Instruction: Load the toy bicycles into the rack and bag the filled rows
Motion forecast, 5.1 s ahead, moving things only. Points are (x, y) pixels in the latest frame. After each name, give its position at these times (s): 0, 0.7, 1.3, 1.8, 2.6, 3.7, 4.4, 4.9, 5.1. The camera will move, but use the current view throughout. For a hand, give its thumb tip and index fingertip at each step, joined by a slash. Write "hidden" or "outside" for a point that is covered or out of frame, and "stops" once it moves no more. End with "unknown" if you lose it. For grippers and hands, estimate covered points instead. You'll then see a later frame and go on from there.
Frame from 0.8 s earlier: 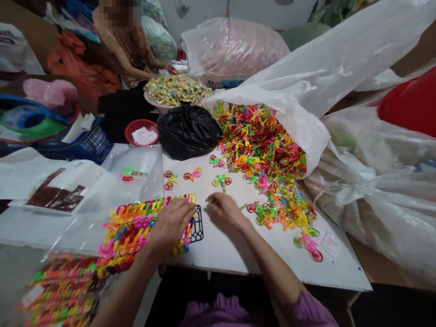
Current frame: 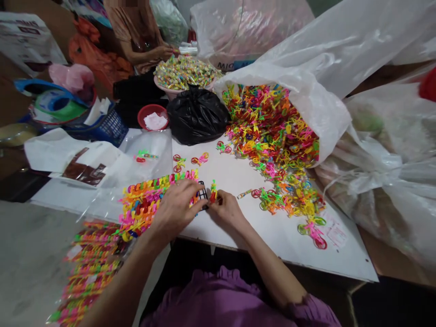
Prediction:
green toy bicycle with red wheel: (223, 147) (223, 147) (223, 147) (213, 147) hidden hidden hidden hidden hidden
left hand: (207, 197)/(205, 188) (202, 211)/(202, 198) (197, 210)/(206, 209) (198, 199)/(201, 191) (211, 193)/(211, 192) (206, 187)/(208, 186) (206, 188)/(208, 188) (205, 192)/(207, 193) (205, 196)/(209, 198)
right hand: (210, 203)/(214, 203) (209, 204)/(207, 201) (212, 194)/(209, 195) (221, 157)/(219, 156) (210, 198)/(206, 196) (209, 197)/(206, 192) (203, 193)/(203, 194) (243, 134)/(239, 137) (240, 136)/(240, 141)

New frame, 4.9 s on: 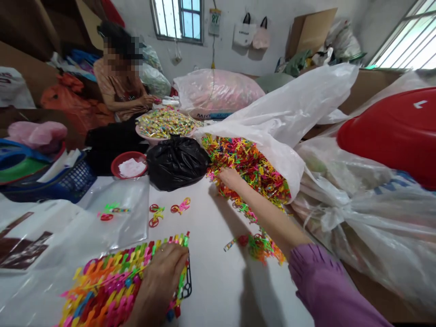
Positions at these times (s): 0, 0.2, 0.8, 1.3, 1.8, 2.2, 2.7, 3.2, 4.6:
black plastic rack of toy bicycles: (129, 283) (131, 285) (118, 297) (119, 294) (118, 295) (122, 288) (123, 288) (126, 291) (177, 258)
orange and pink toy bicycle: hidden hidden (204, 223) (218, 211) (212, 205) (218, 214) (201, 248) (190, 280) hidden
yellow toy bicycle with blue wheels: hidden hidden (211, 210) (208, 211) (204, 212) (198, 198) stops
left hand: (187, 255)/(189, 255) (186, 261)/(191, 262) (181, 248)/(182, 252) (181, 247)/(180, 250) (181, 246)/(181, 249) (180, 244)/(180, 246) (176, 254)/(175, 253) (185, 291)/(188, 275) outside
right hand: (223, 179)/(220, 180) (220, 180)/(220, 184) (216, 226)/(214, 225) (224, 218)/(224, 216) (214, 214)/(215, 214) (212, 220)/(213, 223) (198, 268)/(204, 266) (191, 288)/(186, 288) (196, 217)/(186, 214)

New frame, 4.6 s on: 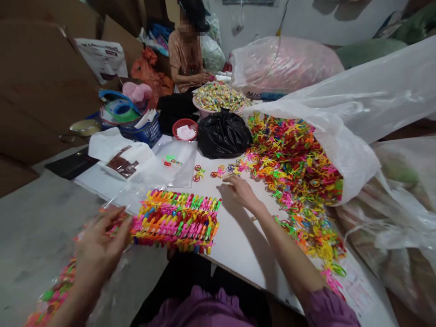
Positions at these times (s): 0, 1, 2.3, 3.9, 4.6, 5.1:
bright green toy bicycle with red wheels: (170, 161) (170, 161) (177, 156) (210, 163) hidden hidden
clear plastic bag: (157, 177) (157, 177) (169, 179) (149, 163) (143, 137) (204, 151)
left hand: (135, 217)/(130, 209) (158, 169)/(158, 164) (181, 160)/(178, 157) (156, 107)/(151, 115) outside (197, 117)/(196, 124)
right hand: (232, 184)/(224, 179) (242, 229)/(243, 217) (234, 225)/(232, 224) (253, 215)/(249, 213) (177, 146)/(181, 144) (216, 125)/(213, 133)

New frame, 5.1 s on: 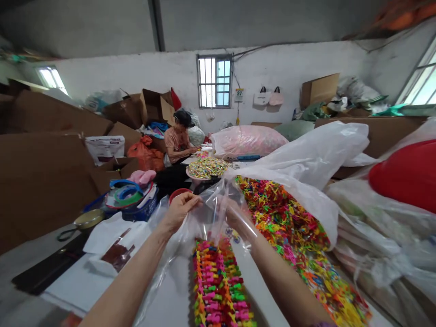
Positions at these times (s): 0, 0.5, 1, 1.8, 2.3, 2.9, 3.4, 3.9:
clear plastic bag: (208, 223) (235, 207) (237, 215) (250, 235) (246, 250) (235, 226) (217, 188) (211, 211)
left hand: (202, 199)/(201, 202) (215, 209)/(210, 201) (220, 198)/(219, 206) (240, 197)/(236, 189) (219, 212)/(226, 210) (223, 224)/(222, 224) (188, 180)/(197, 180) (195, 222)/(193, 233)
right hand: (214, 198)/(212, 204) (236, 193)/(236, 193) (224, 197)/(218, 183) (240, 206)/(251, 208) (250, 215)/(242, 216) (242, 202)/(239, 201) (240, 179)/(238, 180) (222, 220)/(226, 222)

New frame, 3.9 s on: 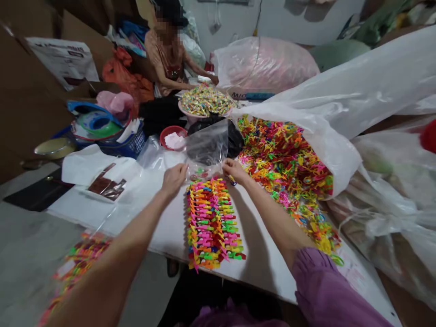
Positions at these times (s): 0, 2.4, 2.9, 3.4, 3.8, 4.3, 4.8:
black plastic rack of toy bicycles: (213, 223) (213, 223) (213, 223) (213, 223) (213, 223) (229, 287) (241, 277)
clear plastic bag: (207, 153) (218, 198) (218, 201) (220, 207) (221, 203) (223, 256) (277, 229)
small white paper label: hidden (382, 276) (233, 264) (231, 261) (231, 261) (224, 275) hidden
left hand: (188, 162)/(186, 172) (198, 234)/(194, 227) (198, 235)/(198, 233) (210, 231)/(210, 233) (211, 234)/(210, 235) outside unknown
right hand: (219, 163)/(224, 166) (380, 271)/(382, 272) (243, 252)/(244, 231) (239, 241)/(239, 224) (246, 222)/(242, 216) (261, 326)/outside (415, 163)/outside

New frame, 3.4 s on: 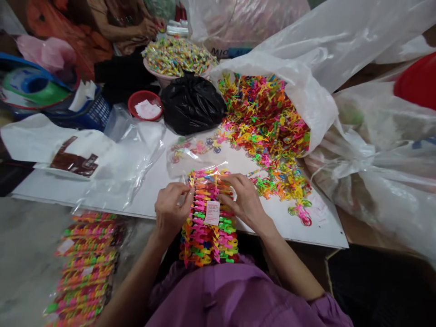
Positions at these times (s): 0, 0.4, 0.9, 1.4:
black plastic rack of toy bicycles: (210, 219) (210, 219) (208, 224) (193, 151)
clear plastic bag: (199, 168) (199, 165) (205, 210) (218, 137)
small white paper label: (213, 213) (213, 213) (207, 224) hidden
left hand: (191, 190)/(191, 193) (192, 193)/(191, 194) (178, 267)/(173, 271) unknown
right hand: (218, 195)/(218, 181) (225, 179)/(221, 175) (239, 252)/(239, 258) unknown

